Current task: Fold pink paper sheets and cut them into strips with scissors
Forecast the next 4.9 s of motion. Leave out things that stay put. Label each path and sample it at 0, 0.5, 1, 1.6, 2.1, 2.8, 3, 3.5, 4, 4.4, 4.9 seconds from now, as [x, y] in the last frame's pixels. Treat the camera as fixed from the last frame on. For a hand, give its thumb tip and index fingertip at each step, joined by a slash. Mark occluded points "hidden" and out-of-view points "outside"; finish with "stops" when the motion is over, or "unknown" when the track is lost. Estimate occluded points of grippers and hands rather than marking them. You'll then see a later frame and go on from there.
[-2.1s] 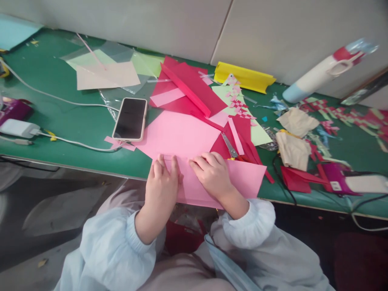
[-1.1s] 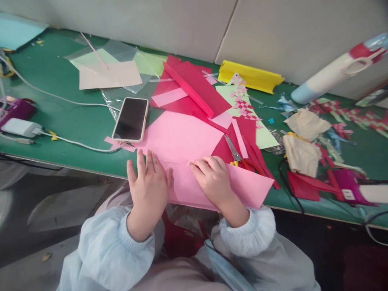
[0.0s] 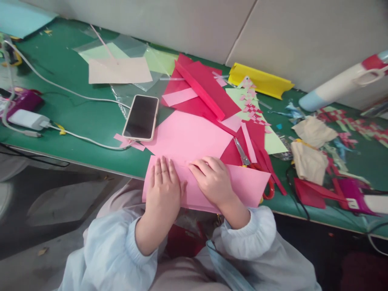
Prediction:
left hand: [181, 179]/[170, 160] [181, 179]/[170, 160] [180, 179]/[171, 159] [181, 179]/[173, 160] [180, 179]/[178, 160] [189, 180]/[188, 159] [188, 180]/[187, 159] [184, 180]/[184, 159] [186, 181]/[184, 162] [198, 179]/[198, 161] [200, 180]/[202, 162]
right hand: [193, 168]/[189, 166] [212, 166]/[210, 170] [212, 165]/[208, 168] [209, 169]/[203, 165] [209, 168]/[205, 168] [211, 169]/[205, 168] [210, 168]/[204, 164] [217, 168]/[213, 167] [217, 168]/[212, 167] [217, 170]/[211, 168] [223, 169]/[216, 165]

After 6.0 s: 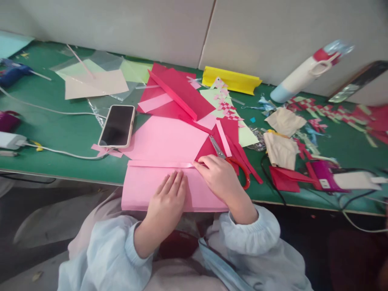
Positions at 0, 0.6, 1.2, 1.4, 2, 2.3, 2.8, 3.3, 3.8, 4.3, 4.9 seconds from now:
pink paper sheet with folded edges: [178, 186] [175, 186] [170, 188] stops
left hand: [182, 192]/[185, 178] [180, 192]/[182, 177] [174, 192]/[178, 179] [174, 192]/[177, 180] [174, 186]/[170, 169] [173, 186]/[170, 169] [173, 186]/[170, 169] [174, 185]/[173, 168] [183, 183]/[182, 166] stops
right hand: [200, 167]/[194, 163] [203, 167]/[199, 167] [200, 169]/[192, 162] [198, 169]/[188, 162] [193, 171]/[190, 169] [191, 171]/[185, 169] [189, 172]/[184, 171] [192, 172]/[188, 171] [195, 171]/[191, 170] [210, 172]/[206, 174] [210, 171]/[208, 176]

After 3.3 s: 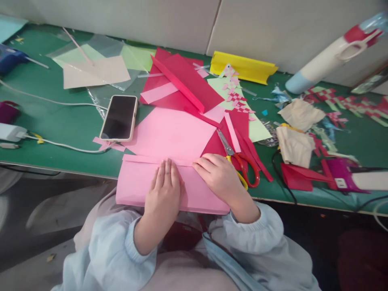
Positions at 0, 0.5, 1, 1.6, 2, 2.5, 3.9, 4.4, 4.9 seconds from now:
pink paper sheet with folded edges: [175, 184] [175, 184] [173, 183] [173, 183] [173, 184] [174, 183] [159, 185] stops
left hand: [179, 181]/[177, 163] [189, 179]/[187, 161] [190, 182]/[185, 162] [189, 181]/[185, 162] [195, 178]/[191, 161] [201, 182]/[200, 162] [198, 184]/[194, 166] [201, 185]/[197, 164] [200, 183]/[194, 166]
right hand: [198, 168]/[193, 166] [202, 167]/[197, 166] [217, 169]/[213, 170] [217, 168]/[214, 172] [218, 168]/[215, 174] [218, 168]/[216, 175] [217, 171]/[212, 174] stops

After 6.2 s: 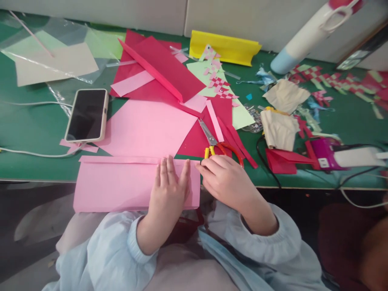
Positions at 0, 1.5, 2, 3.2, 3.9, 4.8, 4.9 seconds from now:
left hand: [184, 179]/[188, 160] [178, 176]/[174, 158] [155, 174]/[149, 154] [122, 182]/[112, 162] [122, 184]/[112, 164] [148, 185]/[150, 162] [149, 186]/[150, 161]
right hand: [203, 173]/[197, 167] [203, 179]/[195, 165] [205, 179]/[196, 165] [202, 177]/[198, 163] [150, 184]/[153, 161] [167, 189]/[172, 166] [172, 190]/[180, 167]

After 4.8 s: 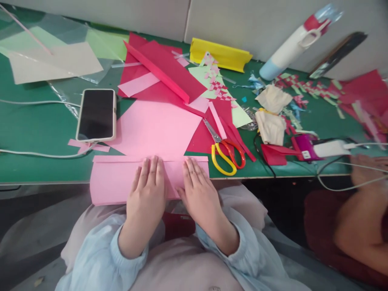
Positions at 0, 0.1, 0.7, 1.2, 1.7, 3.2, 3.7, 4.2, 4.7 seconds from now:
pink paper sheet with folded edges: [150, 179] [149, 179] [152, 181] [164, 179] [253, 288] [211, 163] [213, 178] [216, 186] [217, 171]
left hand: [162, 182]/[162, 159] [162, 182]/[162, 159] [158, 183]/[161, 170] [160, 171]/[166, 169] unknown
right hand: [178, 185]/[182, 163] [184, 185]/[189, 163] [197, 168]/[195, 154] [212, 159]/[205, 156] unknown

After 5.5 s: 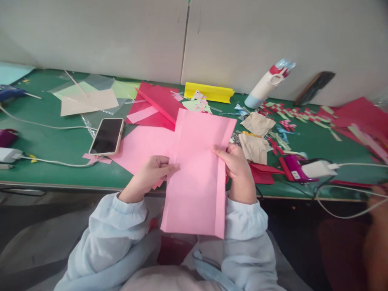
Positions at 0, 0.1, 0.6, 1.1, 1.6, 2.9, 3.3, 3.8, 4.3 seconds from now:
pink paper sheet with folded edges: [197, 172] [195, 164] [200, 147] [208, 139] [210, 140] [201, 148] [193, 161] [189, 172] [189, 173]
left hand: [180, 167]/[171, 173] [179, 161]/[171, 169] [182, 168]/[173, 175] [185, 180]/[171, 182] [185, 189]/[181, 188] [168, 159]/[170, 160] [166, 152]/[165, 156] [152, 144]/[151, 148] [151, 144]/[150, 149]
right hand: [212, 148]/[211, 147] [210, 150]/[209, 150] [211, 148]/[212, 150] [217, 143]/[218, 147] [219, 142]/[221, 148] [212, 147]/[213, 151] [204, 155]/[208, 159] [200, 163]/[205, 166] [200, 163]/[204, 166]

